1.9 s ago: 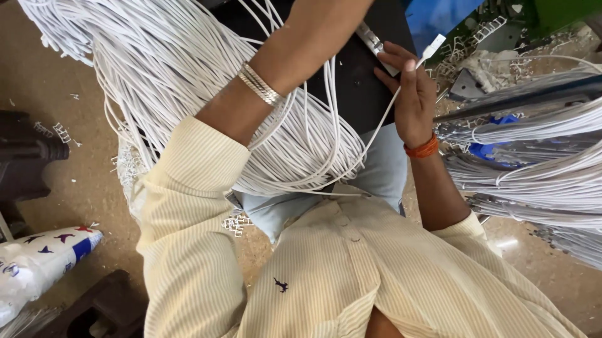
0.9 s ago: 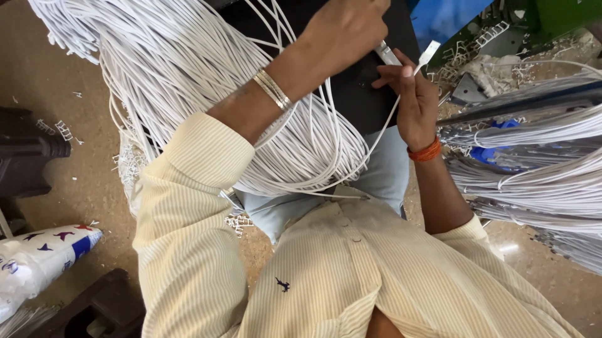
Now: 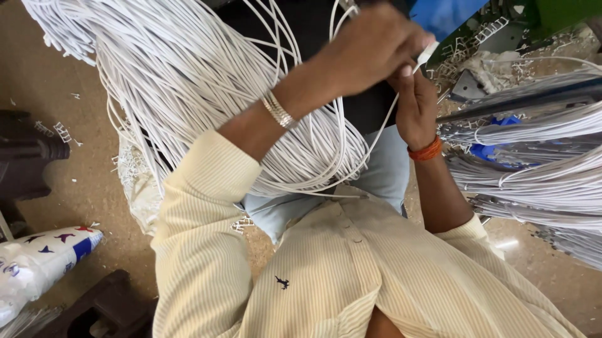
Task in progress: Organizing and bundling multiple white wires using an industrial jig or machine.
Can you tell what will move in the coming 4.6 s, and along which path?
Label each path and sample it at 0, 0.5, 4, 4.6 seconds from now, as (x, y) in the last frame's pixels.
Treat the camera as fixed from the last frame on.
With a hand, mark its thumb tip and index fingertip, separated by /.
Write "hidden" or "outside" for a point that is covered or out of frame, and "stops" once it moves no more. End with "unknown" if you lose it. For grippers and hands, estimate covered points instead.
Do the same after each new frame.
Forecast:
slotted metal jig bar: (350, 8) (383, 47) (303, 24) (303, 24)
white USB cable: (386, 122) (342, 110) (328, 117) (328, 117)
left hand: (412, 42)/(397, 48) (377, 23)/(373, 23) outside/(193, 1) (156, 242)/(162, 248)
right hand: (406, 72)/(390, 66) (404, 73)/(378, 74) unknown

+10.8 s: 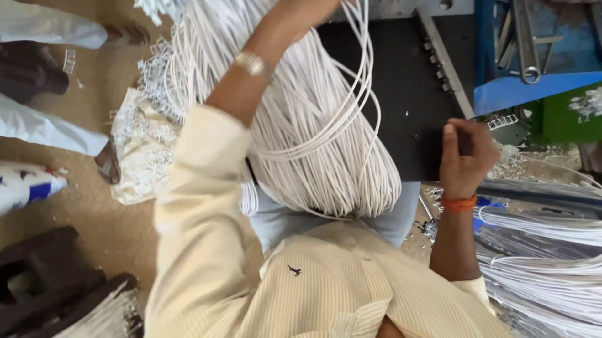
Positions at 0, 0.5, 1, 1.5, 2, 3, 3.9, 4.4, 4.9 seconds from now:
slotted metal jig bar: (445, 66) (425, 83) (427, 88) (441, 109) stops
small bunch of white USB cables: hidden hidden hidden hidden (263, 199) (308, 191) (451, 188) (457, 196) (435, 221)
right hand: (445, 127)/(449, 125) (440, 136)/(441, 120) (441, 132)/(444, 120) (372, 180)/(369, 177) (277, 204)/(280, 193) (375, 252)/(366, 228) (517, 173)/(487, 150) (490, 176)/(480, 167) (542, 184)/(518, 171)

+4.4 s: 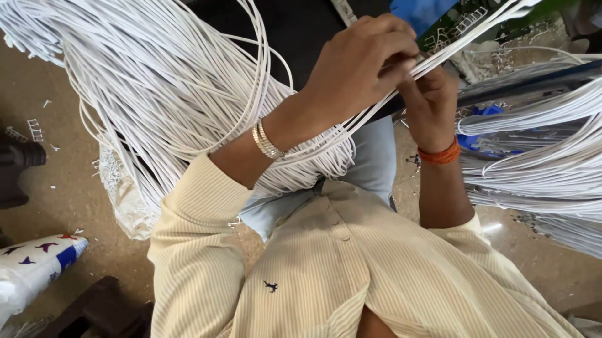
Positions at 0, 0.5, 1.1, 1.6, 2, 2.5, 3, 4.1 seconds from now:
small bunch of white USB cables: (376, 106) (382, 141) (360, 139) (348, 142) (355, 136) stops
left hand: (413, 70)/(410, 51) outside/(300, 6) (375, 56)/(379, 40) (351, 68)/(340, 49) (351, 74)/(348, 64) (356, 80)/(351, 70) (358, 82)/(353, 71) (351, 87)/(351, 78)
right hand: (405, 70)/(394, 64) (475, 54)/(447, 51) (365, 73)/(356, 71) (347, 75)/(337, 79) (373, 54)/(360, 40) (368, 53)/(361, 50) (375, 57)/(365, 56) (366, 64)/(358, 67)

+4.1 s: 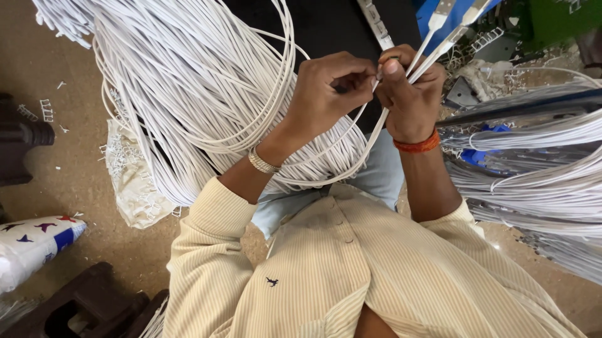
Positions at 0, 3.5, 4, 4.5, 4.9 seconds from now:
slotted metal jig bar: (374, 21) hidden (396, 24) (396, 32) (398, 26)
small bunch of white USB cables: (374, 133) (385, 135) stops
left hand: (374, 84)/(375, 75) (443, 19)/(440, 21) unknown
right hand: (392, 62)/(382, 64) (418, 65)/(410, 34) (436, 57)/(407, 42) (413, 64)/(400, 46) (408, 71)/(402, 54)

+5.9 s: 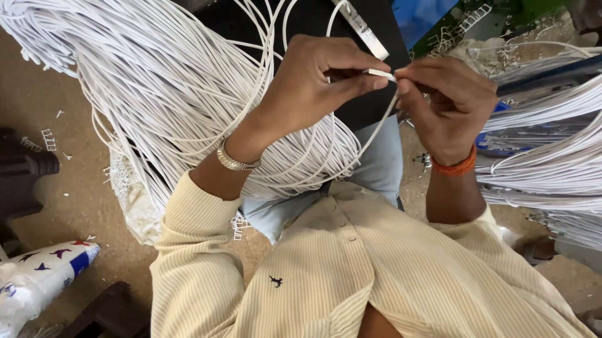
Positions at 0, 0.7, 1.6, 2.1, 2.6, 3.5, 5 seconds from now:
slotted metal jig bar: (357, 24) (357, 24) (357, 24) (357, 24) (357, 24) (357, 24) (369, 40)
small bunch of white USB cables: (378, 129) (376, 137) (380, 138) (373, 135) (365, 134) (357, 134) (328, 103)
left hand: (384, 85)/(388, 72) (372, 101)/(372, 89) (367, 101)/(375, 89) (367, 83)/(377, 75) (368, 87)/(376, 83) (352, 94)/(361, 84) (363, 23)/(359, 18)
right hand: (403, 80)/(410, 69) (378, 99)/(384, 91) (393, 71)/(388, 79) (378, 93)/(381, 84) (378, 94)/(380, 86) (358, 92)/(364, 88) (369, 58)/(380, 38)

